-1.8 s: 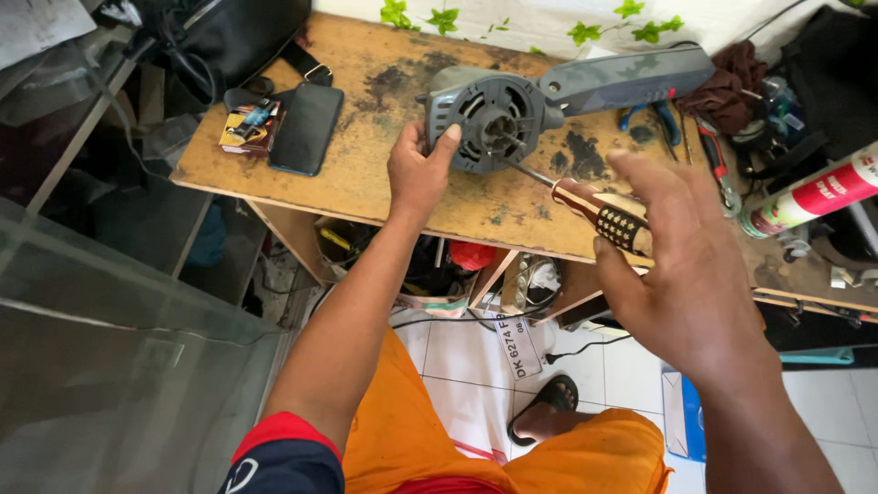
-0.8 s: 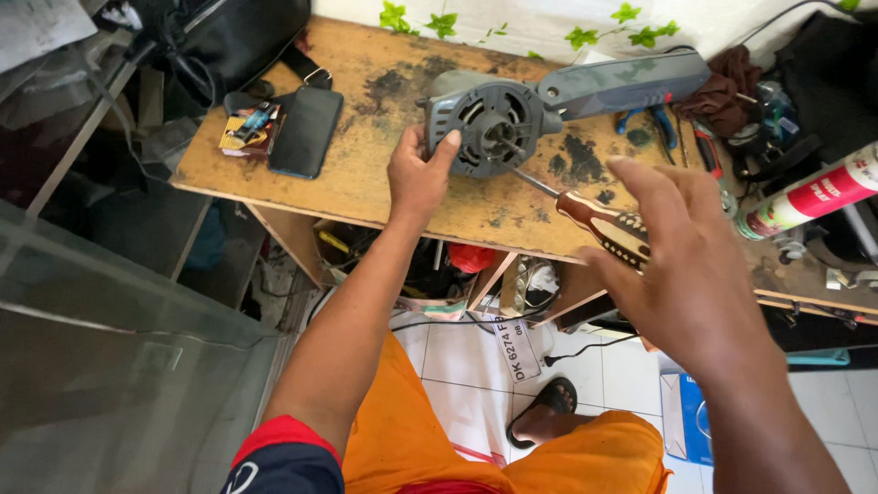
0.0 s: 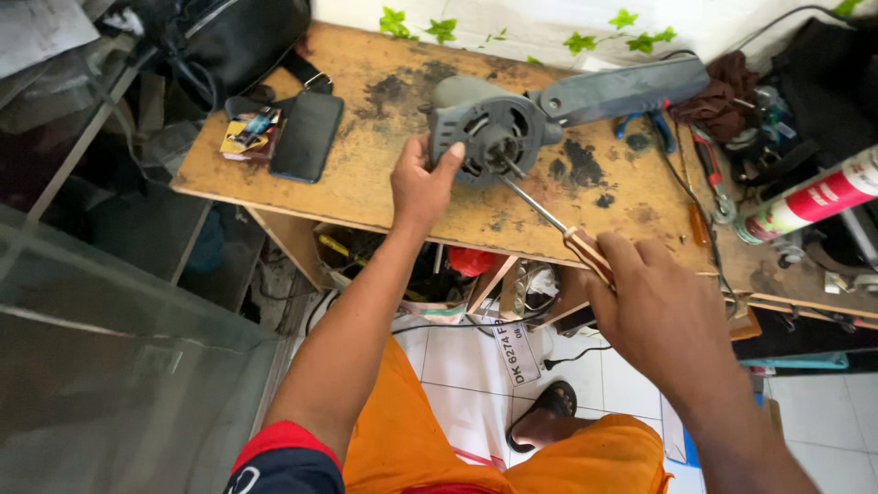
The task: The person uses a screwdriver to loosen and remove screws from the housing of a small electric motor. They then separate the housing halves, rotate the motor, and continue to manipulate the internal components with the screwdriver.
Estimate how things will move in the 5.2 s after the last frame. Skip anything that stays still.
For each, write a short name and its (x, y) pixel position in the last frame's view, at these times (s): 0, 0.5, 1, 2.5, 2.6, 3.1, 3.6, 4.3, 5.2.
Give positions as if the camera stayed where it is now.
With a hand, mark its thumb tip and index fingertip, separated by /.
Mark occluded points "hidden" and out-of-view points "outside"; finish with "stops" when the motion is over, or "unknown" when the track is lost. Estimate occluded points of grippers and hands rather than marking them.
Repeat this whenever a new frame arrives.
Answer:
brown and cream screwdriver handle: (590, 257) (561, 306) (604, 289) (612, 231) stops
metal screwdriver shaft: (535, 206) (520, 240) (576, 218) (586, 171) stops
left hand: (456, 149)/(446, 144) (463, 181)/(445, 177) (468, 187)/(450, 180) (472, 192)/(455, 186) (474, 188)/(459, 182) (470, 181)/(457, 176) (473, 179)/(457, 172) (473, 183)/(456, 177) (455, 168)/(449, 185)
right hand: (585, 281)/(605, 248) (549, 318)/(558, 280) (590, 301)/(602, 277) (501, 199)/(532, 177) (505, 200)/(531, 180) (500, 197)/(505, 198) (501, 189)/(525, 183) (499, 197)/(525, 180) (507, 216)/(507, 210)

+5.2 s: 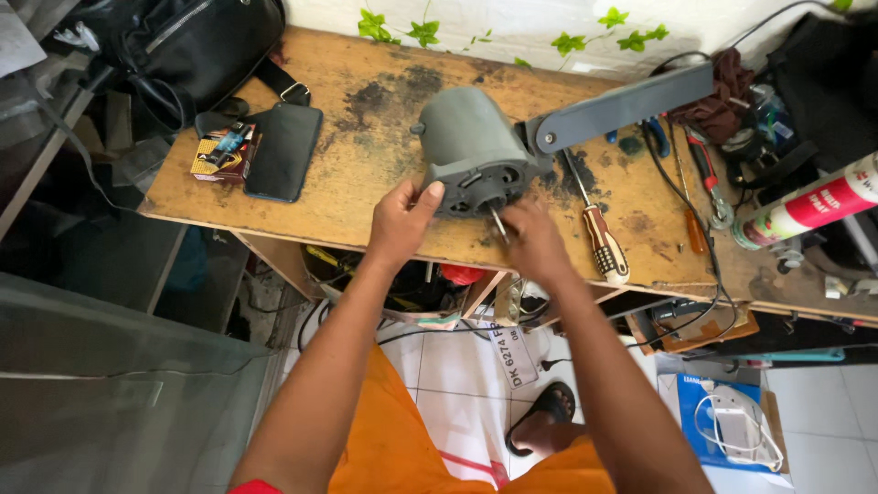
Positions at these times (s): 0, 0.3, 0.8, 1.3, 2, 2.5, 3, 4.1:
gray fan motor with support arm: (476, 148) (482, 149) (470, 149) (463, 152) (459, 151) (458, 151) (459, 150) (479, 145)
left hand: (440, 187)/(434, 204) (447, 222)/(433, 228) (474, 221)/(471, 223) (453, 219)/(450, 228) (452, 223)/(451, 227) (451, 226)/(446, 219) (451, 218)/(446, 214) (478, 228)/(482, 213)
right hand: (497, 233)/(497, 226) (535, 201)/(546, 172) (526, 216)/(532, 171) (522, 220)/(522, 181) (517, 226)/(519, 183) (515, 226)/(519, 183) (513, 227)/(517, 184) (510, 213)/(527, 208)

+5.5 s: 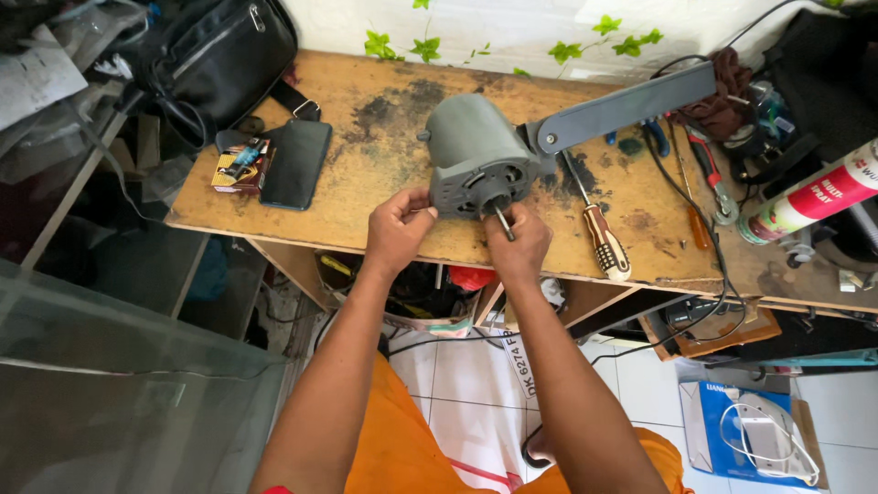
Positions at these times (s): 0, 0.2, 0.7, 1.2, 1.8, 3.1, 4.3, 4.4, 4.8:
gray fan motor with support arm: (481, 154) (483, 153) (485, 154) (505, 152) (501, 136) (503, 147) (500, 161) (501, 163) (492, 163)
left hand: (435, 210)/(434, 190) (436, 211)/(435, 192) (447, 206)/(436, 193) (468, 179)/(458, 180) (460, 155)/(455, 163) (458, 168)/(454, 171) (429, 171)/(439, 180) (467, 143)/(459, 165) (439, 141)/(441, 166)
right hand: (491, 220)/(496, 224) (490, 222)/(498, 228) (491, 218)/(500, 223) (512, 195)/(522, 202) (517, 174)/(528, 175) (564, 188)/(572, 183) (578, 154)/(578, 141) (519, 140)/(532, 120) (473, 148)/(491, 116)

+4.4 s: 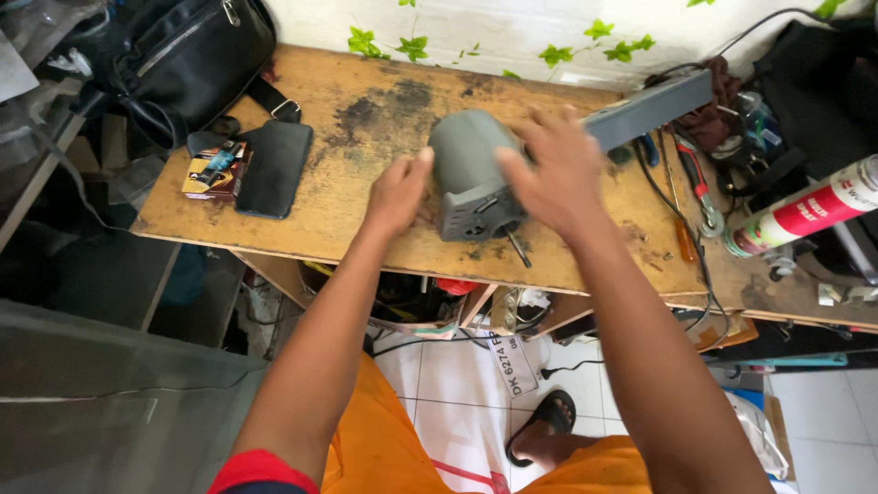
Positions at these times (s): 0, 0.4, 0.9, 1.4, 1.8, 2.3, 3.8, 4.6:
gray fan motor with support arm: (480, 173) (471, 171) (466, 172) (469, 176) (463, 177) (460, 181) (463, 190) (459, 193)
left hand: (444, 152)/(437, 173) (416, 147)/(419, 171) (409, 152)/(411, 175) (433, 160)/(421, 188) (412, 161)/(411, 185) (410, 163)/(412, 187) (417, 178)/(415, 206) (416, 185)/(400, 201)
right hand: (498, 150)/(511, 128) (450, 159)/(469, 123) (451, 167)/(466, 126) (449, 164)/(470, 127) (449, 165)/(467, 128) (444, 167)/(464, 133) (429, 200)/(442, 137) (428, 202)/(445, 136)

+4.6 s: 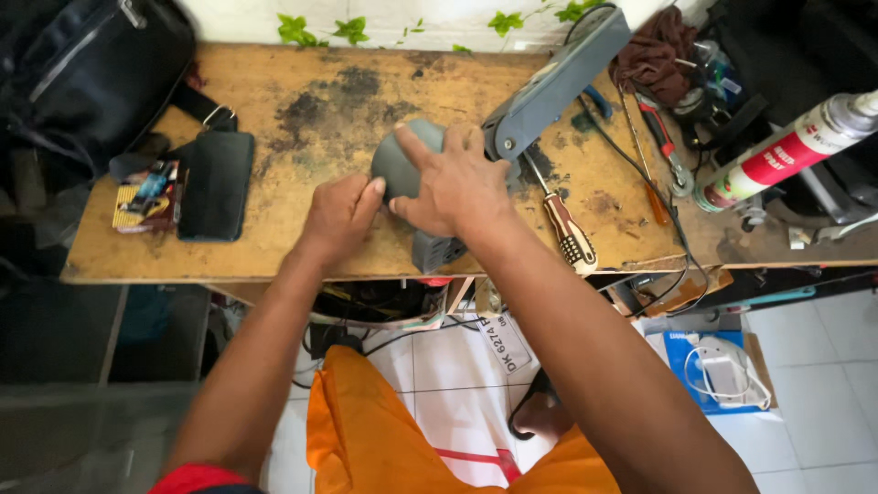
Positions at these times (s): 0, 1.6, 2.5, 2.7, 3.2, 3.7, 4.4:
gray fan motor with support arm: (425, 189) (468, 211) (454, 186) stops
left hand: (379, 185)/(365, 202) (129, 205)/(172, 233) (577, 311)/(554, 274) (530, 330)/(531, 315) (438, 325)/(439, 311) (430, 258)/(401, 223) (443, 268)/(389, 204)
right hand: (393, 203)/(403, 128) (420, 215)/(419, 139) (621, 224)/(621, 210) (627, 204)/(633, 195) (638, 195)/(625, 205) (585, 195)/(583, 190) (614, 196)/(619, 189)

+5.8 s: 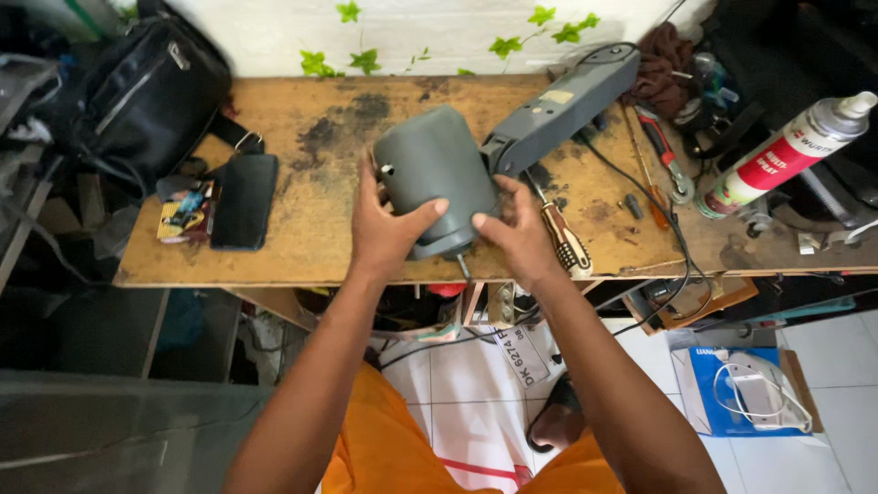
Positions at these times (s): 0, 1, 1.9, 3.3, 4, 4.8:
gray fan motor with support arm: (436, 178) (458, 159) (438, 208) stops
brown and cream screwdriver handle: (567, 242) (567, 242) (567, 242) (572, 379) (591, 320) (600, 192)
metal screwdriver shaft: (536, 188) (536, 188) hidden (550, 269) (521, 279) (497, 322)
left hand: (450, 204)/(365, 152) (425, 216)/(424, 127) (429, 276)/(450, 243) (562, 299)/(559, 287) (533, 311)/(536, 301) (510, 337)/(501, 326)
right hand: (469, 224)/(492, 178) (451, 216)/(456, 194) (487, 253)/(490, 213) (566, 364)/(565, 318) (587, 333)/(603, 287) (581, 215)/(588, 191)

